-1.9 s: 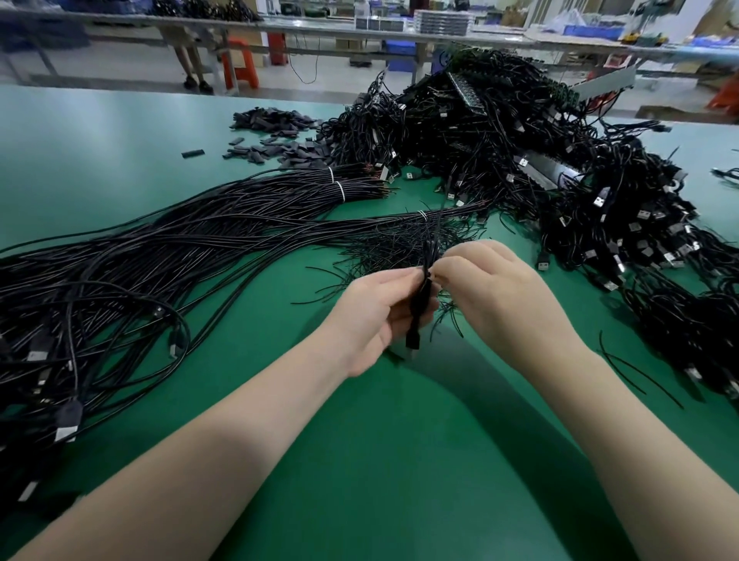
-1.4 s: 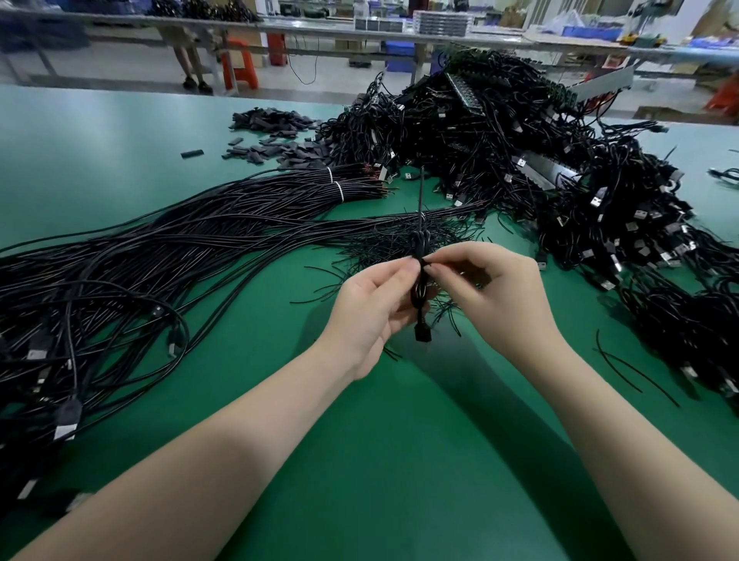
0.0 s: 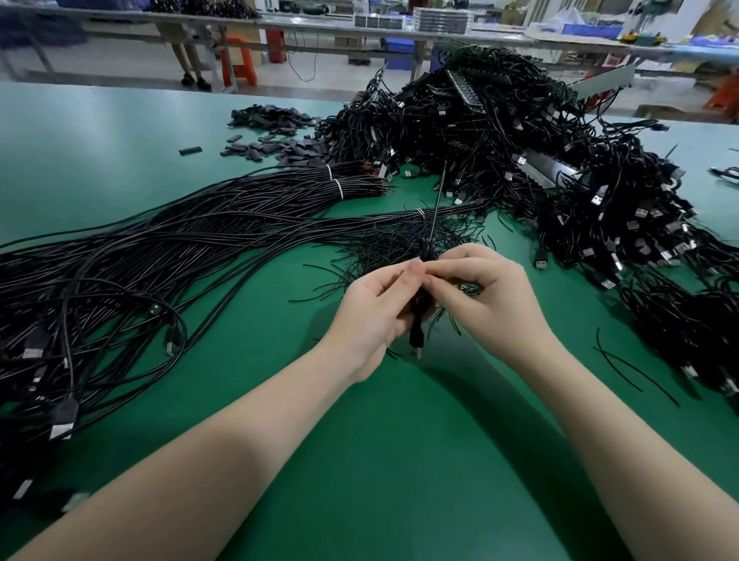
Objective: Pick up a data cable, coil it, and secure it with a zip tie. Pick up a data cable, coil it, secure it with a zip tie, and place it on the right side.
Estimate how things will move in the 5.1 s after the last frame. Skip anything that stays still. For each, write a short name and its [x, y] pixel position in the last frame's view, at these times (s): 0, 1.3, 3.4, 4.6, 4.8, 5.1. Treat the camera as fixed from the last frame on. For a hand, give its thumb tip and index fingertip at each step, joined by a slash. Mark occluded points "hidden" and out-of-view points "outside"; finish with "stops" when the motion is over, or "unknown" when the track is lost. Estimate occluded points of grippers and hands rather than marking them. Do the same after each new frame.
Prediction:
black USB data cable: [423, 296] [528, 239] hidden hidden hidden hidden
black USB data cable: hidden hidden [346, 225] [436, 180] [401, 209] [401, 243]
left hand: [419, 263]/[438, 267] [415, 281]/[436, 270] [339, 236]/[354, 240] [384, 80]/[459, 118] [408, 88]/[484, 147] [469, 179]/[470, 288]
right hand: [422, 277]/[414, 266] [520, 221]/[521, 203] unknown

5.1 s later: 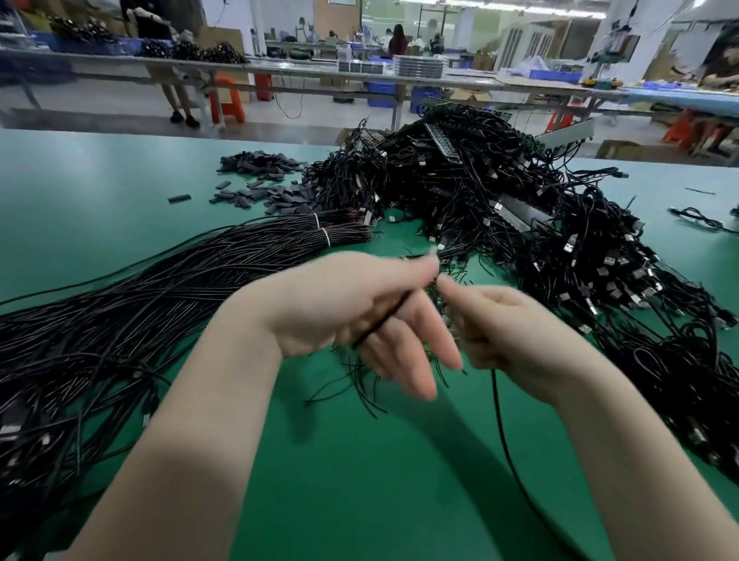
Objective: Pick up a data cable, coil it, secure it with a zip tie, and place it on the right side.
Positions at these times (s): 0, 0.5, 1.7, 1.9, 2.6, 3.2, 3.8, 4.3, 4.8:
black USB data cable: [387, 317] [388, 333] [396, 257] [418, 283] [427, 262] [442, 275] [441, 399] [399, 330] [389, 317]
left hand: [447, 261]/[453, 363] [458, 279]/[439, 390] [405, 183]/[421, 221] [444, 218]/[454, 248] [436, 200]/[457, 232] [431, 245]/[446, 276] [440, 398]/[429, 369] [400, 337]/[386, 363] [385, 328]/[404, 345]
right hand: [432, 280]/[463, 331] [417, 308]/[444, 352] [439, 254]/[403, 279] [420, 272]/[401, 282] [422, 281]/[417, 288] [423, 283]/[424, 313] [418, 393]/[440, 420] [488, 302]/[466, 330] [455, 340]/[454, 341]

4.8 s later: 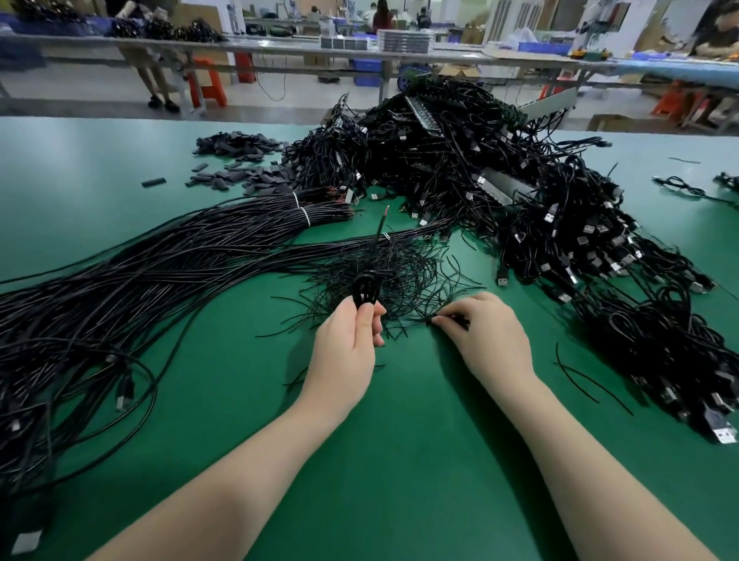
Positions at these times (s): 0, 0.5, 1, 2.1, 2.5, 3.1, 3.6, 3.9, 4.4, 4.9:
black USB data cable: [366, 290] [361, 291] [360, 290] [386, 309] [390, 318] [446, 320] [380, 302] stops
thin black zip tie: [434, 319] [441, 306] [446, 285] [394, 315] [390, 315] [385, 314] [380, 313] [371, 307] stops
left hand: [363, 301]/[382, 317] [360, 301]/[378, 323] [361, 302]/[377, 323] [385, 313]/[379, 338] [380, 323]/[375, 337] [437, 332]/[446, 354] [370, 308]/[385, 304] [364, 304]/[374, 297] [368, 302]/[374, 311] [367, 302]/[370, 311]
right hand: [436, 312]/[435, 314] [446, 298]/[448, 301] [460, 281]/[463, 279] [400, 309]/[406, 311] [383, 311]/[391, 311] [442, 316]/[448, 330] [388, 308]/[395, 324] [373, 305]/[375, 312] [379, 307]/[379, 309] [378, 310]/[379, 312]

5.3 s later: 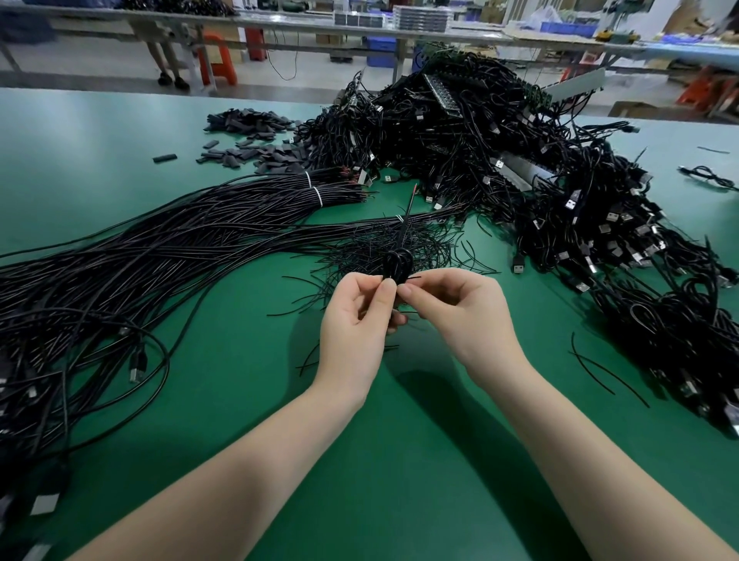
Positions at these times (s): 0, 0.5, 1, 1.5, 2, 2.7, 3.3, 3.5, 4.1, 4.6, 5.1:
black USB data cable: [397, 272] [395, 297] [390, 297] [384, 312] [387, 313] [401, 271] [390, 300] [397, 288] [402, 282] [390, 307] [415, 289]
thin black zip tie: [402, 281] [400, 283] [397, 288] [400, 297] [403, 302] [400, 288] [400, 287] [402, 287] [406, 290] [398, 294] [424, 295]
left hand: [387, 282]/[390, 289] [392, 277]/[397, 288] [387, 279]/[391, 294] [404, 291]/[403, 304] [408, 285]/[410, 301] [394, 277]/[396, 267] [391, 279]/[393, 291] [393, 285]/[396, 289] [400, 284]/[403, 281] [392, 285]/[394, 297] [414, 294]/[415, 287]
right hand: [398, 289]/[405, 287] [405, 285]/[412, 286] [396, 292]/[405, 291] [433, 291]/[411, 289] [429, 291]/[407, 308] [401, 289]/[398, 293] [413, 291]/[402, 281] [404, 280]/[398, 303] [410, 291]/[407, 302] [405, 294]/[408, 298] [428, 295]/[436, 308]

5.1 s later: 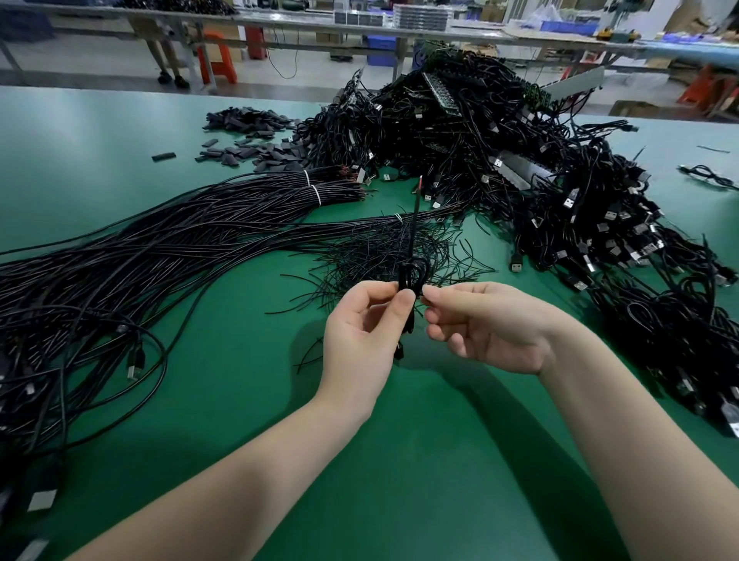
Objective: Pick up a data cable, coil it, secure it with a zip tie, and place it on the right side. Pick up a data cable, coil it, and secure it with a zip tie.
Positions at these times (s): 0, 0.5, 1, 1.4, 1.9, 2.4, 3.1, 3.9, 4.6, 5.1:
black USB data cable: [411, 287] [390, 301] [393, 303] [403, 287] [405, 287] [412, 303] [446, 349] hidden hidden hidden
thin black zip tie: [420, 293] [397, 288] [397, 296] [410, 285] [411, 285] [409, 282] [451, 332] hidden hidden hidden
left hand: [410, 291]/[411, 285] [393, 279]/[394, 293] [395, 282]/[397, 297] [403, 283]/[406, 281] [406, 278]/[405, 281] [404, 281]/[422, 282] [450, 322]/[469, 328] [362, 291]/[364, 258] [373, 255]/[379, 230] [261, 250]/[257, 240]
right hand: [424, 293]/[432, 306] [414, 298]/[411, 291] [421, 290]/[401, 292] [412, 288]/[410, 304] [409, 285]/[418, 294] [412, 277]/[414, 280] [454, 339]/[451, 332] [680, 310]/[689, 326] [494, 290]/[497, 264] [419, 310]/[412, 295]

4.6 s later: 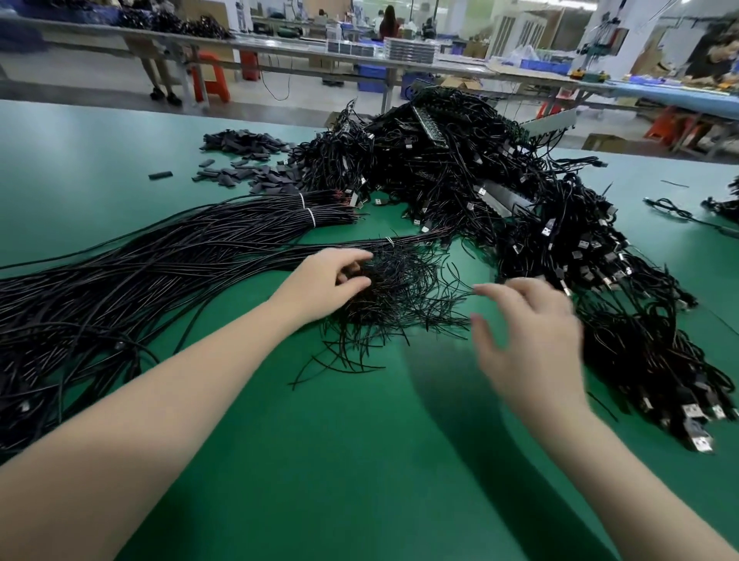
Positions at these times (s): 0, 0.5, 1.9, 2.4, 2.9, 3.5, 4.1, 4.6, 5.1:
black USB data cable: hidden hidden [200, 226] [399, 316] [393, 250] [354, 292] [374, 251] [373, 255] [356, 300]
left hand: [366, 276]/[372, 253] [257, 269]/[253, 259] [184, 248]/[189, 263] [243, 147]/[249, 176] [397, 142]/[425, 163] [361, 164]/[394, 188] [369, 170]/[421, 187] [398, 211]/[427, 231] [406, 283]/[399, 334]
right hand: [479, 312]/[481, 288] [409, 329]/[403, 315] unknown

